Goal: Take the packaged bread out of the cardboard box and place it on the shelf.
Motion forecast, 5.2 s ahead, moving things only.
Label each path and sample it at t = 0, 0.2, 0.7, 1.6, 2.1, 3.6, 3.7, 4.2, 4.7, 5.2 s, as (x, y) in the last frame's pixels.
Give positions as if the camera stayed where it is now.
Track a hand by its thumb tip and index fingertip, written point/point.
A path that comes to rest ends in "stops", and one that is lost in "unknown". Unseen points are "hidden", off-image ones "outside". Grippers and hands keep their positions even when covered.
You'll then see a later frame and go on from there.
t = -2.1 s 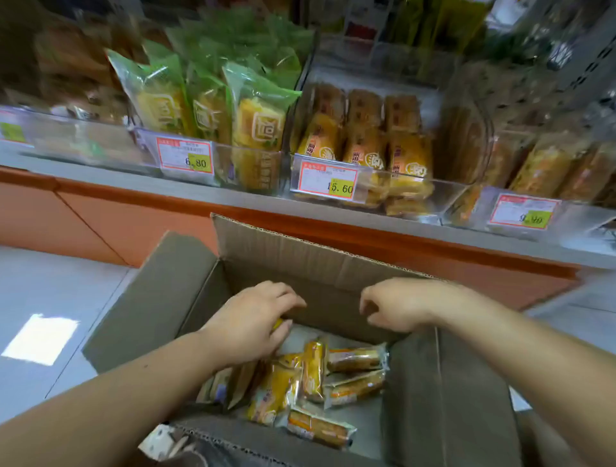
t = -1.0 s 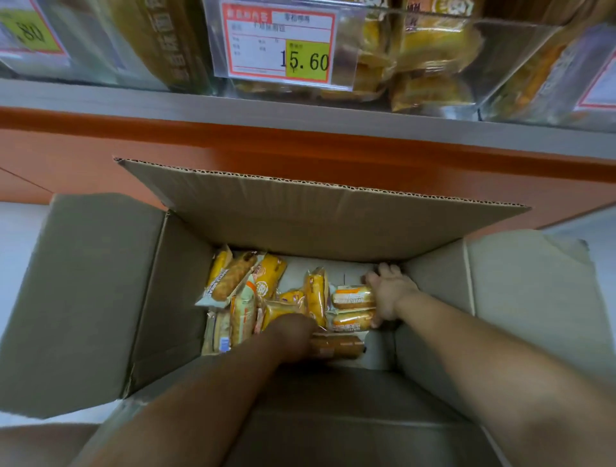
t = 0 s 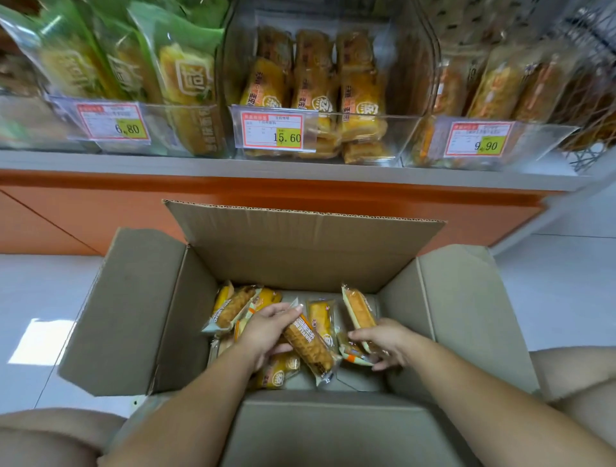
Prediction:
orange-striped clear bread pack: (309, 345) (306, 347) (298, 344) (321, 279) (391, 206) (394, 114) (393, 117) (392, 120) (453, 58) (585, 47)
orange-striped clear bread pack: (359, 313) (354, 327) (338, 310) (404, 240) (485, 138) (451, 81) (455, 79) (444, 85) (449, 85) (455, 85)
orange-striped clear bread pack: (354, 350) (347, 363) (321, 325) (333, 317) stops
left hand: (302, 306)/(297, 309) (301, 303)/(296, 311) (296, 288)/(307, 314) (351, 250)/(334, 234) (426, 164)/(403, 153) (451, 51)/(420, 55) (452, 57)/(419, 56) (453, 58)/(418, 58) outside/(449, 23) (473, 84)/(472, 21)
right hand: (345, 339)/(359, 337) (340, 355)/(353, 353) (329, 342)/(340, 318) (437, 253)/(434, 211) (529, 131)/(513, 111) (433, 106)/(460, 30) (440, 91)/(469, 26) (432, 100)/(459, 43) (493, 71)/(504, 56) outside

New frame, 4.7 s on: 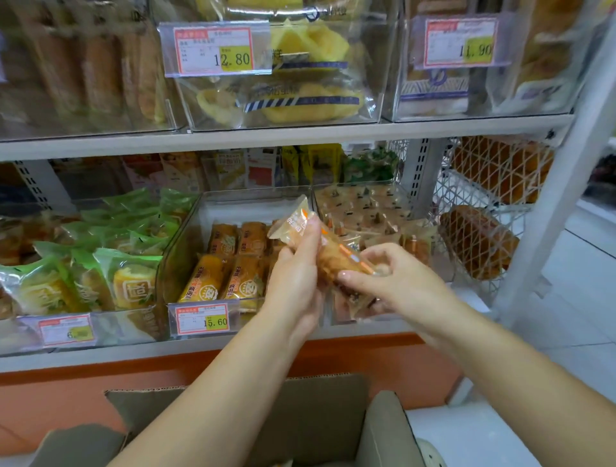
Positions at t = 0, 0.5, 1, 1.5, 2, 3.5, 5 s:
orange-striped clear bread pack: (327, 255) (417, 237) (392, 234) (374, 272) (375, 265) (369, 266) (369, 266)
orange-striped clear bread pack: outside outside outside outside outside (254, 455) (398, 262)
left hand: (316, 218)/(321, 233) (356, 263)/(345, 222) (354, 262)/(343, 222) (354, 265)/(343, 225) (308, 337)/(316, 301) (270, 451)/(276, 446) (358, 280)/(366, 240)
right hand: (336, 279)/(352, 259) (432, 232)/(442, 202) (399, 222)/(403, 191) (366, 275)/(367, 254) (354, 277)/(360, 264) outside/(287, 465) (392, 268)/(397, 229)

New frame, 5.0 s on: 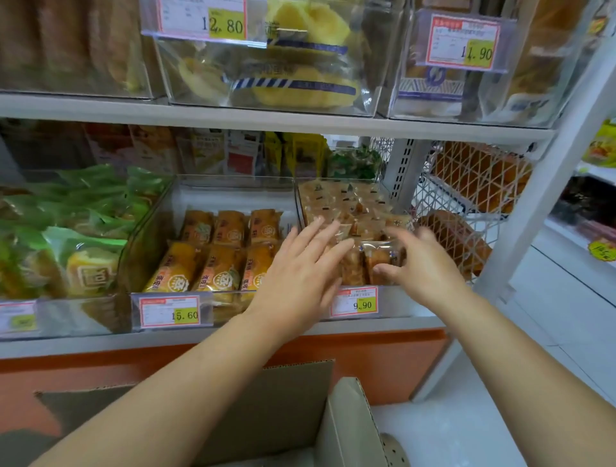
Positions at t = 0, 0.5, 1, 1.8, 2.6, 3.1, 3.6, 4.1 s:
yellow cake pack: outside outside outside outside outside (255, 448) (204, 337) (194, 200)
yellow cake pack: outside outside outside outside outside outside (112, 380) (113, 340)
yellow cake pack: hidden outside outside outside outside (214, 429) (151, 352) (145, 312)
left hand: (340, 278)/(352, 237) outside/(183, 445) outside outside outside outside/(203, 414) (113, 386)/(136, 315) (128, 330)/(121, 285)
right hand: (374, 268)/(381, 229) (226, 429)/(223, 411) outside outside outside outside/(225, 431) (160, 348)/(191, 308) (172, 201)/(202, 193)

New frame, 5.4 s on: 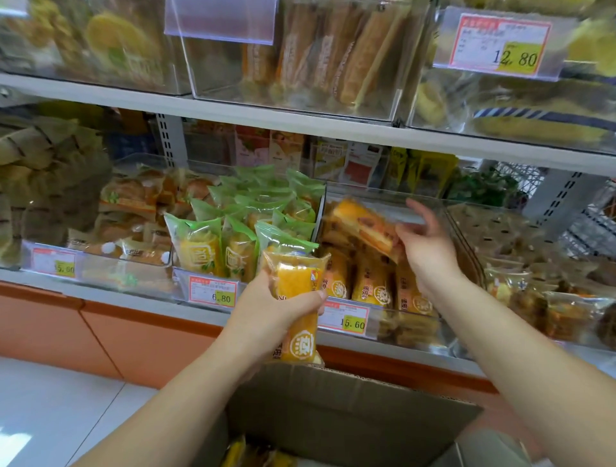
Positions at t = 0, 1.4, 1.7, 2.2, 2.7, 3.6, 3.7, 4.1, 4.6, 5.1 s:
yellow cake pack: (296, 308) (406, 233) stops
yellow cake pack: outside outside outside outside outside outside outside outside outside (395, 337)
yellow cake pack: (235, 463) (235, 463) (235, 463) (235, 463) (235, 463) (243, 464) (243, 466) outside (309, 466) (310, 357)
left hand: (327, 298)/(302, 271) (327, 297)/(322, 248) (306, 321)/(314, 291) outside/(240, 461) outside/(236, 461) outside/(238, 452) outside/(232, 454) outside outside/(326, 455) (339, 378)/(316, 332)
right hand: (402, 218)/(408, 197) (404, 237)/(416, 214) (409, 249)/(416, 226) outside/(329, 459) outside outside outside outside outside (384, 346)/(390, 312)

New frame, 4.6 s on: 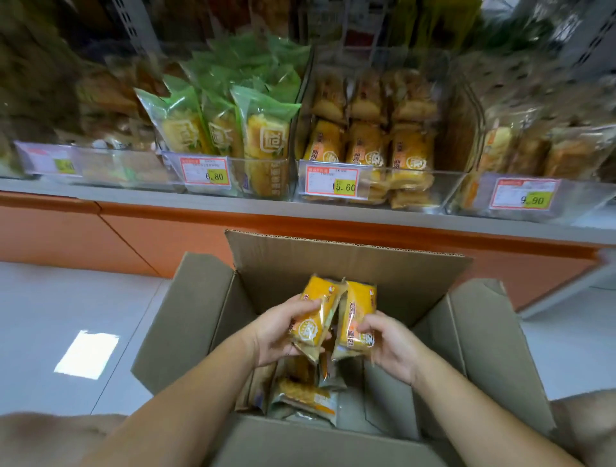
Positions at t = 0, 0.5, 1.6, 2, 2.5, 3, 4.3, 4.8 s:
yellow cake pack: (357, 318) (380, 186) (340, 115) (368, 134) (371, 139) stops
yellow cake pack: (316, 313) (302, 220) (320, 125) (332, 122) (329, 135) stops
yellow cake pack: (296, 352) (296, 352) (296, 352) (296, 352) (296, 352) (296, 352) (303, 359) (357, 308)
left hand: (325, 308)/(329, 302) (324, 221)/(304, 192) (324, 87)/(330, 110) (355, 156)/(345, 115) (337, 179)/(340, 148) (272, 357)/(278, 337) (305, 354)/(303, 353) (331, 255)/(327, 246)
right hand: (354, 331)/(344, 315) (365, 189)/(375, 162) (328, 124)/(342, 84) (366, 124)/(380, 94) (380, 114)/(385, 86) (325, 346)/(319, 339) (318, 354)/(324, 338) (372, 300)/(359, 282)

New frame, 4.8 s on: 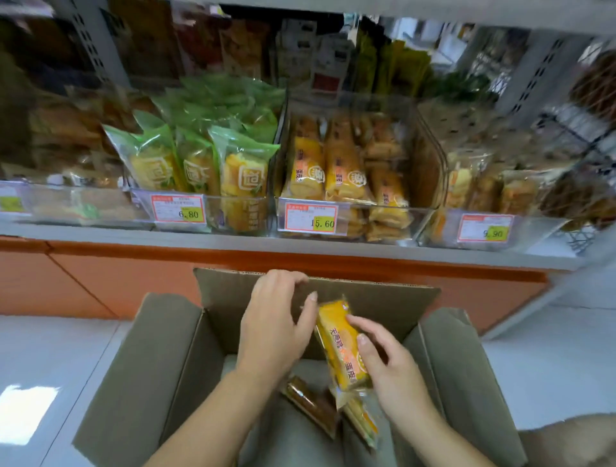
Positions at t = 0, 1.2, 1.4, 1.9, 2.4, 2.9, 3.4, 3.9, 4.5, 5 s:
yellow cake pack: (342, 347) (395, 175) (395, 175) (395, 175) (395, 175) (395, 175) (395, 175) hidden hidden hidden
orange-striped clear bread pack: (360, 419) (360, 419) (347, 406) (351, 399) (367, 382) (393, 350) (582, 168) (485, 179) (475, 191) (540, 182)
orange-striped clear bread pack: (310, 404) (310, 404) (310, 404) (316, 398) (321, 369) (367, 355) (493, 224) (466, 172) (477, 174) (609, 130)
left hand: (313, 293)/(309, 283) (275, 414)/(293, 387) (291, 403)/(305, 376) (307, 409)/(297, 383) (309, 407)/(316, 371) (368, 366)/(360, 310) (488, 210)/(488, 171) (462, 162)/(452, 128) (477, 160)/(468, 125) (612, 119)/(601, 77)
right hand: (357, 337)/(343, 320) (359, 399)/(362, 383) (356, 415)/(361, 397) (346, 409)/(363, 394) (367, 397)/(380, 382) (398, 375)/(402, 346) (563, 183)/(583, 166) (475, 195)/(506, 162) (483, 174)/(482, 167) (590, 142)/(608, 95)

